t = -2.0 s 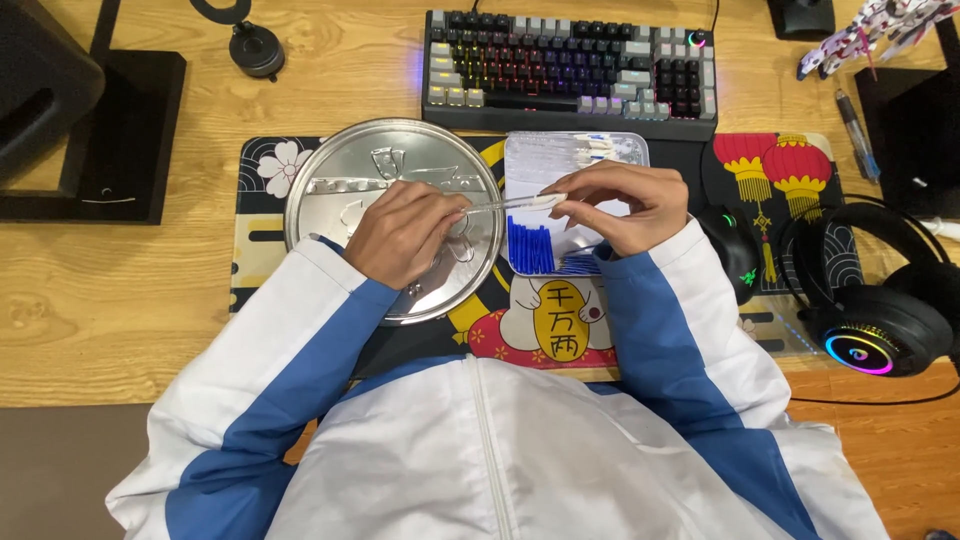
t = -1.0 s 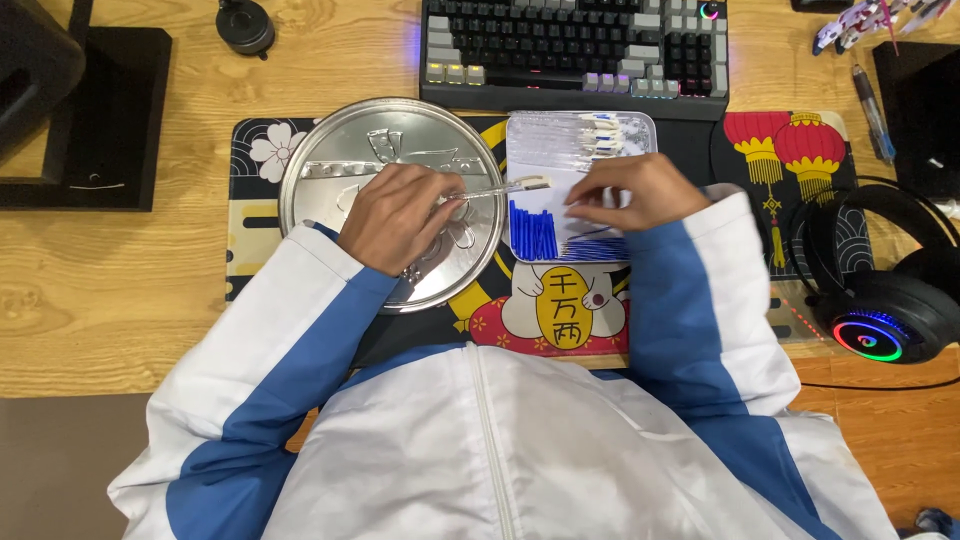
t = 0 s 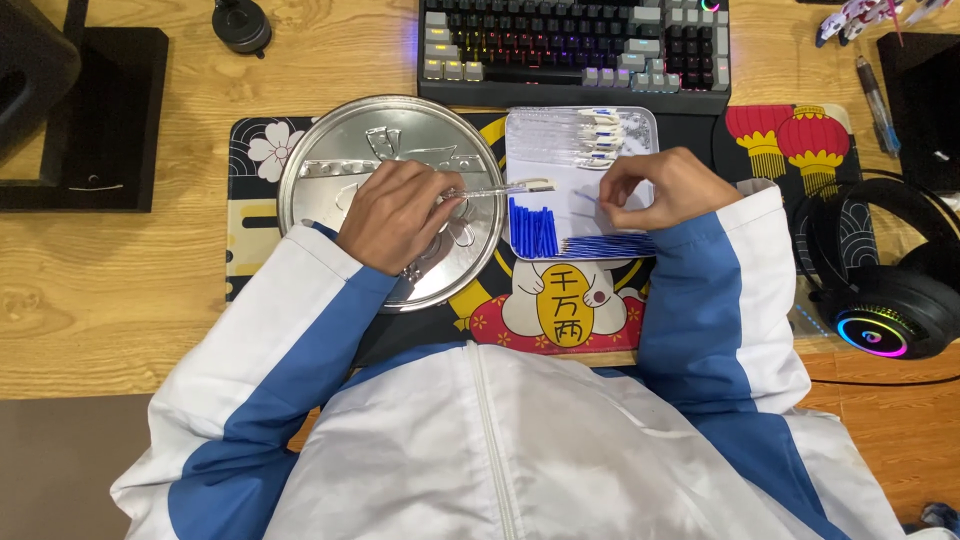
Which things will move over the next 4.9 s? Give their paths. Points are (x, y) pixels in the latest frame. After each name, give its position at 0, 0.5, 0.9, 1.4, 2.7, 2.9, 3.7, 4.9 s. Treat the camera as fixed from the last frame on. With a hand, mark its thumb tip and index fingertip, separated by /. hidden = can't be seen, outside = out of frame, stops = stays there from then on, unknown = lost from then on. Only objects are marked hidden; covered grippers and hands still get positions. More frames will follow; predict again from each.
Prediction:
thin blue ink refill: (603, 202) (619, 158) (609, 180) (649, 157) (492, 186) stops
right hand: (606, 216)/(601, 197) (628, 164)/(602, 166) (594, 194)/(600, 181) (618, 160)/(595, 170) (565, 211)/(553, 179) (560, 224)/(554, 201) (564, 230)/(560, 208) (565, 215)/(559, 197)

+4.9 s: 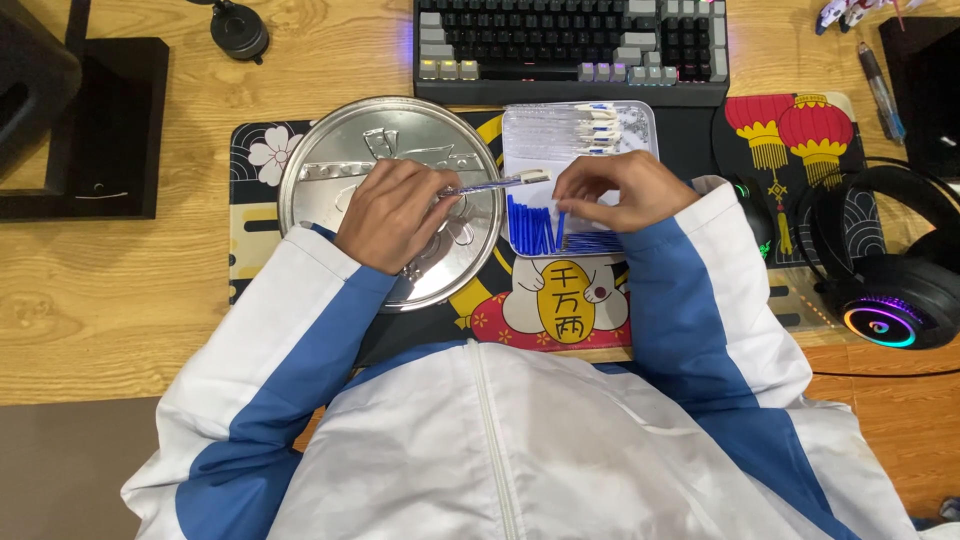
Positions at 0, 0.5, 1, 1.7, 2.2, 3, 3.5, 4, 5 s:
clear pen barrel with white clip: (494, 185) (496, 185) (496, 185) (494, 184) (495, 181) (499, 185) (501, 197) (498, 199) (498, 211)
blue pen plunger tube: (561, 228) (576, 173) (579, 180) (593, 146) (600, 164) (584, 177) (569, 194) (565, 202) hidden
right hand: (561, 212)/(555, 194) (580, 170)/(573, 156) (574, 185)/(569, 171) (587, 161)/(591, 128) (571, 168)/(572, 161) (560, 184)/(557, 166) (549, 205)/(538, 187) (559, 221)/(530, 187) (551, 229)/(521, 213)

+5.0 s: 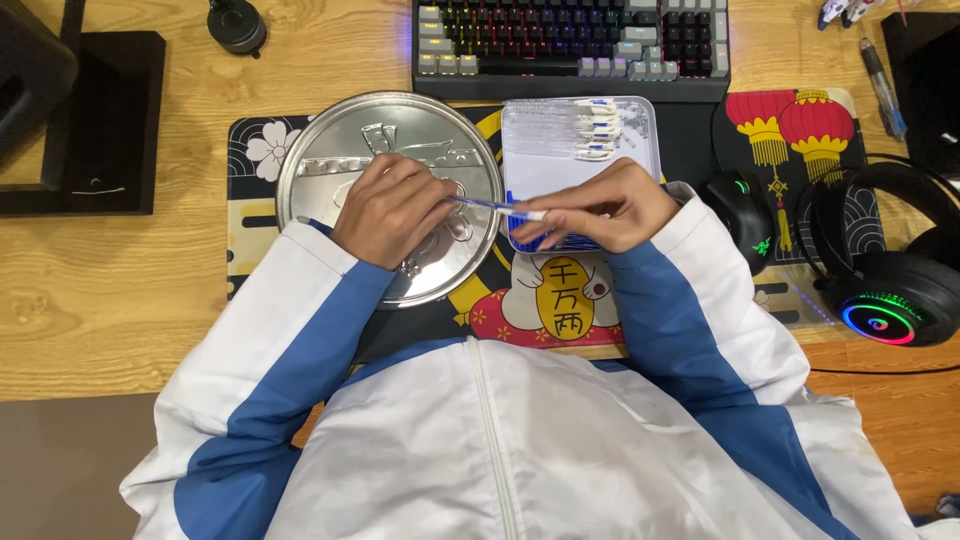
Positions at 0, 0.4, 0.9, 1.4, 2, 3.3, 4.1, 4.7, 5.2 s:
clear pen barrel with white clip: (497, 207) (507, 211) (489, 208) (444, 181) (467, 180) (484, 185) (485, 183) (479, 179) (487, 190)
left hand: (454, 199)/(454, 191) (459, 201)/(459, 194) (473, 215)/(480, 204) (442, 199)/(440, 168) (468, 207)/(458, 168) (488, 205)/(480, 174) (494, 209)/(488, 171) (505, 200)/(481, 162) (498, 205)/(483, 183)
right hand: (550, 225)/(520, 209) (525, 227)/(508, 205) (509, 211)/(493, 197) (542, 166)/(534, 158) (542, 166)/(543, 165) (542, 171)/(536, 168) (537, 179)/(532, 174) (550, 178)/(546, 174) (549, 182)/(547, 178)

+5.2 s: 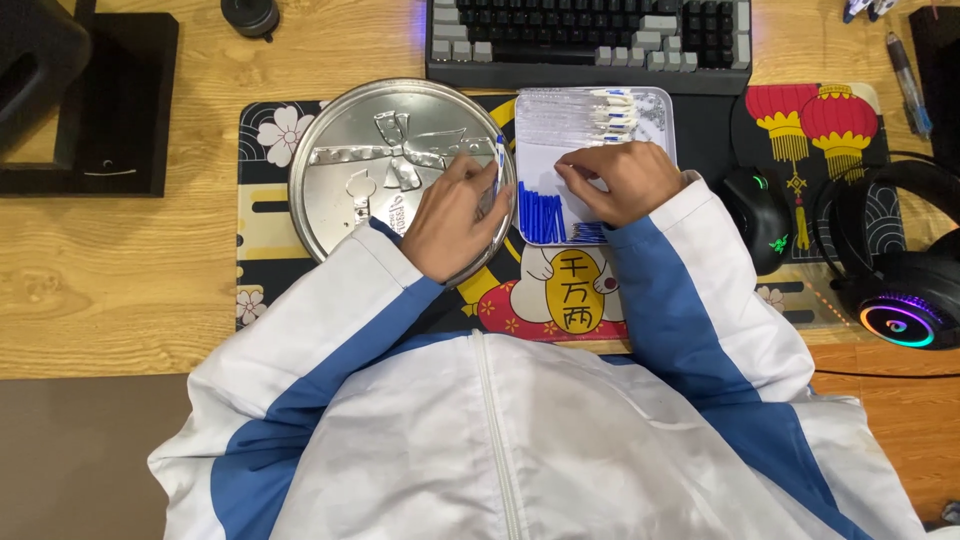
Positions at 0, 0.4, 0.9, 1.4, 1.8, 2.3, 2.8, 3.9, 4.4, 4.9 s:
clear pen barrel with white clip: (499, 175) (498, 176) (495, 168) (495, 165) (497, 164) (496, 165) (496, 155) stops
left hand: (511, 191)/(496, 168) (497, 202)/(491, 166) (501, 186)/(489, 151) (511, 180)/(497, 142) (515, 177)/(500, 142) (511, 178)/(504, 140) (496, 158)/(505, 109) (512, 193)/(516, 174) (510, 192)/(516, 172) (505, 175)/(510, 160)
right hand: (563, 169)/(561, 165) (564, 169)/(559, 164) (567, 168)/(564, 161) (581, 157)/(582, 142) (581, 167)/(583, 155) (585, 145)/(586, 134) (633, 130)/(627, 117) (646, 144)/(658, 132) (655, 143)/(666, 150) (616, 150)/(622, 132)

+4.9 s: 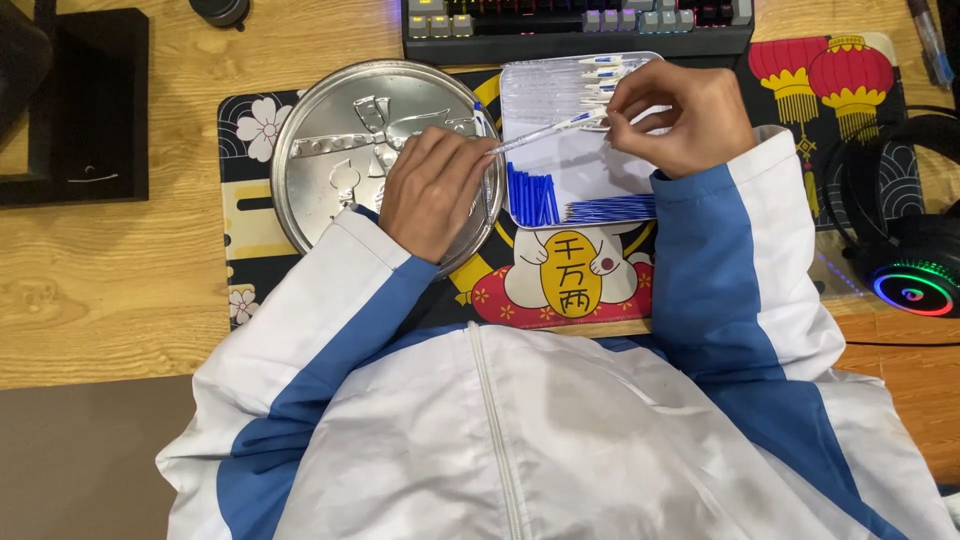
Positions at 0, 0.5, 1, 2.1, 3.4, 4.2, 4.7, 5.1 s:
thin blue ink refill: hidden hidden hidden hidden (608, 164) (689, 92) (684, 87) (695, 90)
right hand: (607, 122)/(613, 103) (608, 113)/(613, 93) (612, 110)/(610, 95) (622, 166)/(609, 143) (620, 178)/(613, 162) (676, 100)/(641, 105) (671, 96)/(636, 105) (682, 99)/(648, 107)

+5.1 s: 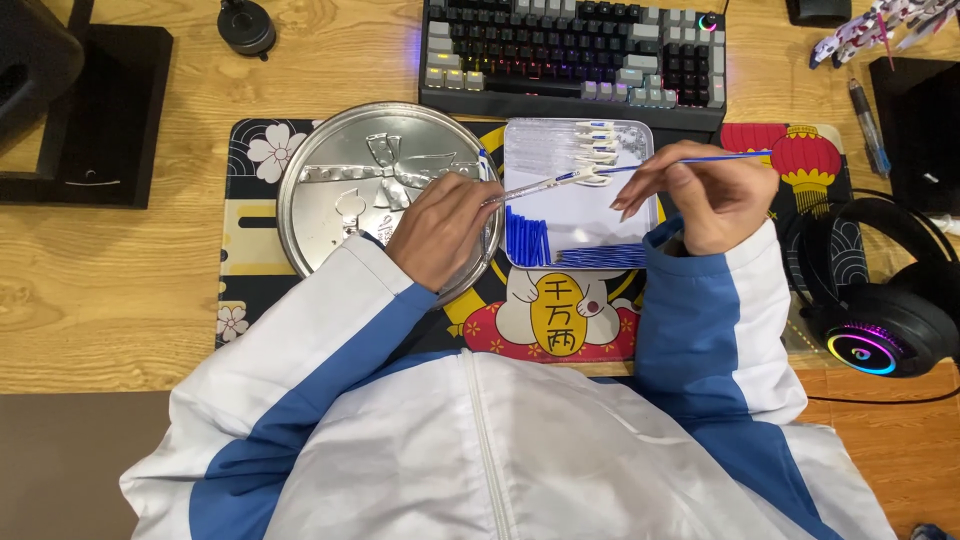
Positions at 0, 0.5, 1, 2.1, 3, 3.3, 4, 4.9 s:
thin blue ink refill: (686, 162) (673, 155) (542, 187) stops
blue pen plunger tube: hidden hidden hidden (547, 238) (608, 192) (601, 200) (650, 150) (635, 170)
right hand: (676, 168)/(645, 172) (651, 165)/(626, 170) (558, 230)/(557, 193) (557, 240)/(543, 217) (608, 192)/(603, 188) (611, 206)/(609, 195) (626, 154)/(619, 149) (615, 174)/(603, 169)

